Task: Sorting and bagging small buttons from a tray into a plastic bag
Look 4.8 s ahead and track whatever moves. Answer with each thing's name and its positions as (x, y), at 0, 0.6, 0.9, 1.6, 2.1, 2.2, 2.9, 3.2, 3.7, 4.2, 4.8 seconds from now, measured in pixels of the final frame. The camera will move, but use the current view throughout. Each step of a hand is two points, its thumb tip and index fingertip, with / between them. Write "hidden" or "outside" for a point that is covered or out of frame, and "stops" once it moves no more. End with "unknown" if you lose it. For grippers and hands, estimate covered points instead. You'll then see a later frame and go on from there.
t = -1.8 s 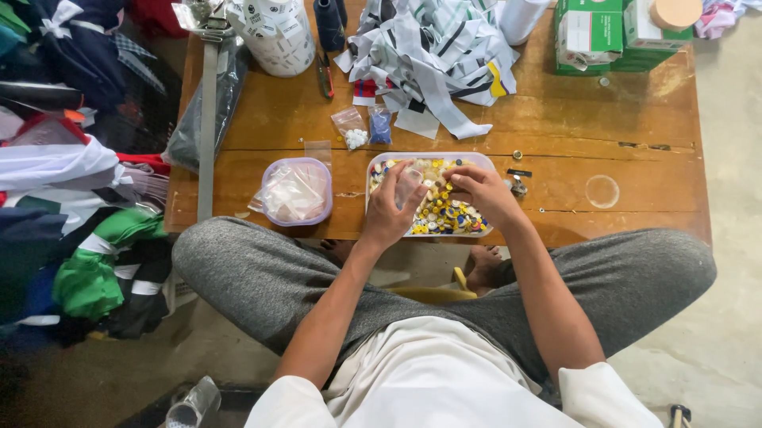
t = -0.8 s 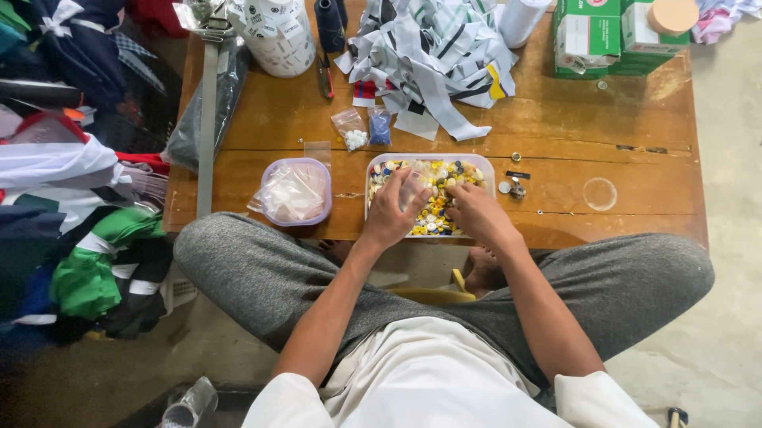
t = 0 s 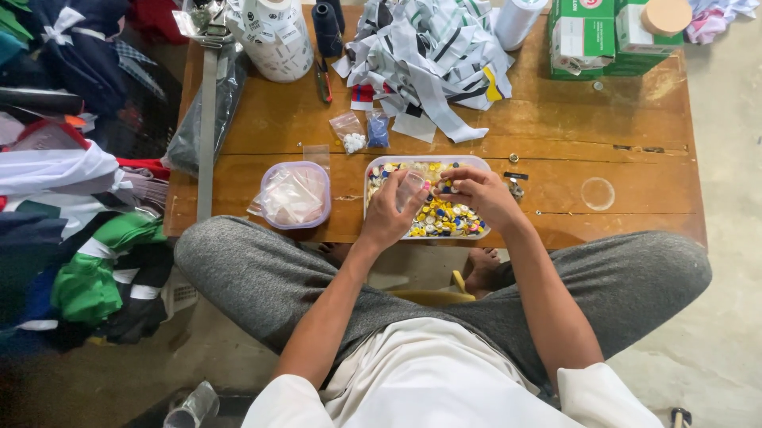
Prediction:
small clear plastic zip bag: (411, 190) (412, 190) (413, 192) (422, 200) (420, 202) (419, 201) (433, 185) (432, 185) (431, 185) (414, 197) (418, 203)
left hand: (427, 194)/(417, 176) (430, 195)/(418, 177) (431, 195)/(420, 180) (441, 213)/(430, 189) (436, 209)/(429, 187) (435, 210)/(428, 188) (430, 203)/(420, 179) (431, 209)/(417, 183) (423, 194)/(410, 177) (432, 206)/(424, 175) (439, 216)/(431, 187)
right hand: (453, 184)/(442, 172) (440, 196)/(437, 186) (442, 194)/(437, 187) (438, 191)/(436, 188) (428, 206)/(420, 197) (429, 207)/(420, 199) (456, 181)/(457, 174) (454, 180)/(455, 174) (453, 180)/(454, 174) (430, 200)/(425, 193) (428, 202)/(424, 195)

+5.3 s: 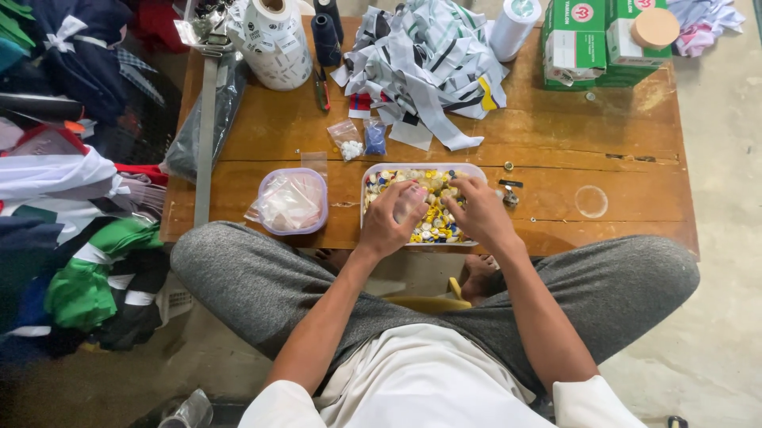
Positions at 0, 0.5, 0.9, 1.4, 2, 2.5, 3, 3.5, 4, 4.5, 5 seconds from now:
left hand: (429, 207)/(419, 186) (422, 202)/(411, 181) (426, 202)/(415, 183) (420, 199)/(410, 183) (418, 197)/(407, 180) (418, 197)/(407, 180) (418, 196)/(407, 179) (419, 198)/(407, 181) (420, 198)/(411, 185) (421, 198)/(412, 186) (426, 203)/(413, 186)
right hand: (445, 199)/(449, 183) (425, 227)/(444, 197) (417, 222)/(437, 203) (431, 198)/(428, 189) (451, 171)/(435, 168) (437, 192)/(434, 170) (458, 200)/(442, 168) (446, 205)/(445, 195) (443, 200)/(439, 190) (450, 184)/(445, 171) (449, 188)/(443, 180)

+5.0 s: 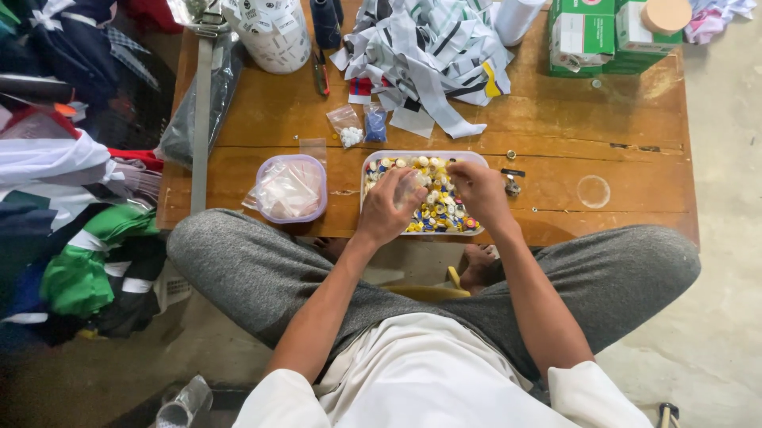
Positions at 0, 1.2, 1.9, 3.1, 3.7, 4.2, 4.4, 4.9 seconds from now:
right hand: (451, 177)/(445, 169) (444, 184)/(439, 172) (447, 176)/(444, 165) (432, 190)/(428, 177) (420, 195)/(425, 190) (438, 184)/(437, 178) (435, 190)/(430, 180) (443, 183)/(439, 175)

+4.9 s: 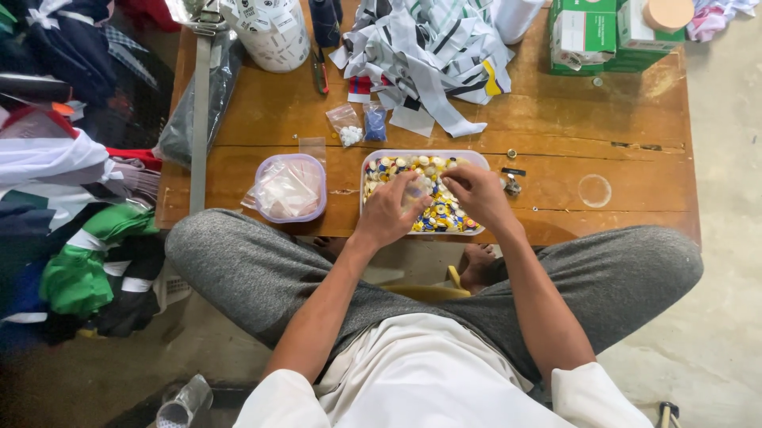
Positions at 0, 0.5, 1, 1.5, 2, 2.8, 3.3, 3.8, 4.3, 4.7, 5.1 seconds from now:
small clear plastic zip bag: (416, 190) (415, 189) (417, 187) (411, 185) (409, 185) (409, 185) (415, 192) (419, 196) (417, 194) (432, 188) (433, 185)
right hand: (444, 182)/(441, 174) (448, 188)/(450, 171) (428, 213)/(440, 189) (447, 180)/(440, 168) (455, 190)/(444, 166) (433, 190)/(434, 175) (441, 192)/(438, 182) (432, 192)/(434, 181) (428, 200)/(424, 186) (447, 188)/(447, 177) (452, 181)/(456, 173)

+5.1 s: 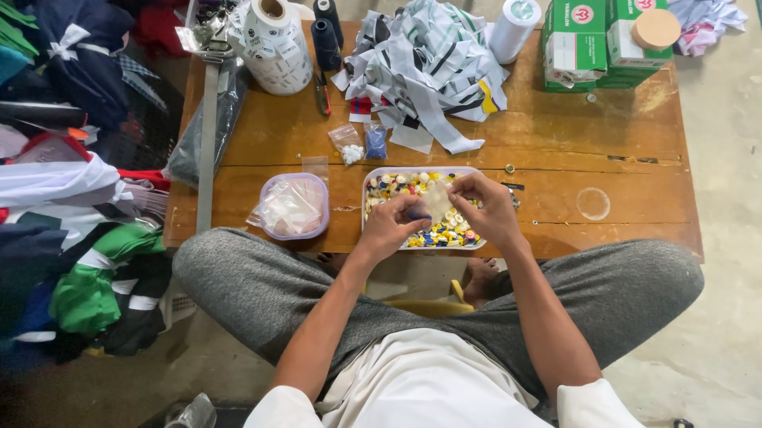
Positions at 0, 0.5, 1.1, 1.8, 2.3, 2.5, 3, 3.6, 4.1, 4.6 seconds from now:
small clear plastic zip bag: (430, 202) (429, 197) (417, 206) (402, 201) stops
left hand: (432, 224)/(424, 203) (417, 202)/(415, 188) (432, 221)/(418, 189) (424, 205)/(410, 180) (423, 202)/(409, 180) (419, 202)/(409, 182) (418, 200)/(407, 180) (422, 203)/(410, 183) stops
right hand: (449, 198)/(452, 190) (450, 194)/(454, 186) (434, 199)/(432, 189) (416, 226)/(418, 216) (432, 198)/(428, 188) (446, 192)/(437, 182) (445, 195)/(441, 178) (437, 204)/(442, 194) (437, 206)/(440, 201) (442, 200)/(445, 192)

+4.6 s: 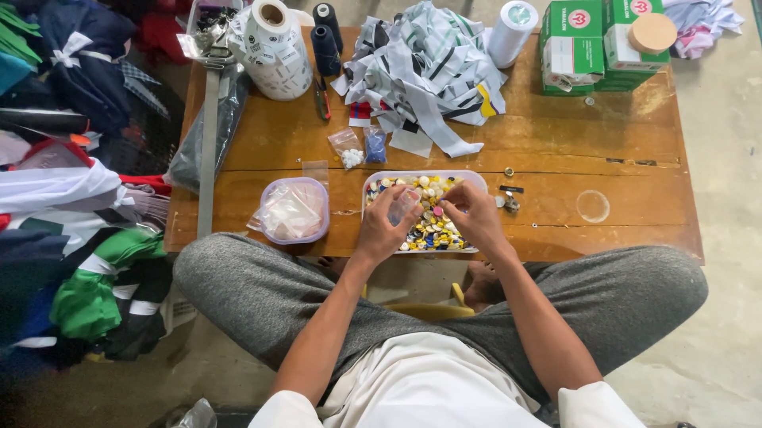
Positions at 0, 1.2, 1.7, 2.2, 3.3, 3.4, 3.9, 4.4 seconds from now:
right hand: (441, 204)/(445, 196) (432, 229)/(435, 206) (436, 219)/(436, 211) (440, 199)/(438, 189) (445, 197)/(441, 184) (445, 196)/(440, 185) (445, 199)/(444, 190) (441, 200)/(438, 194)

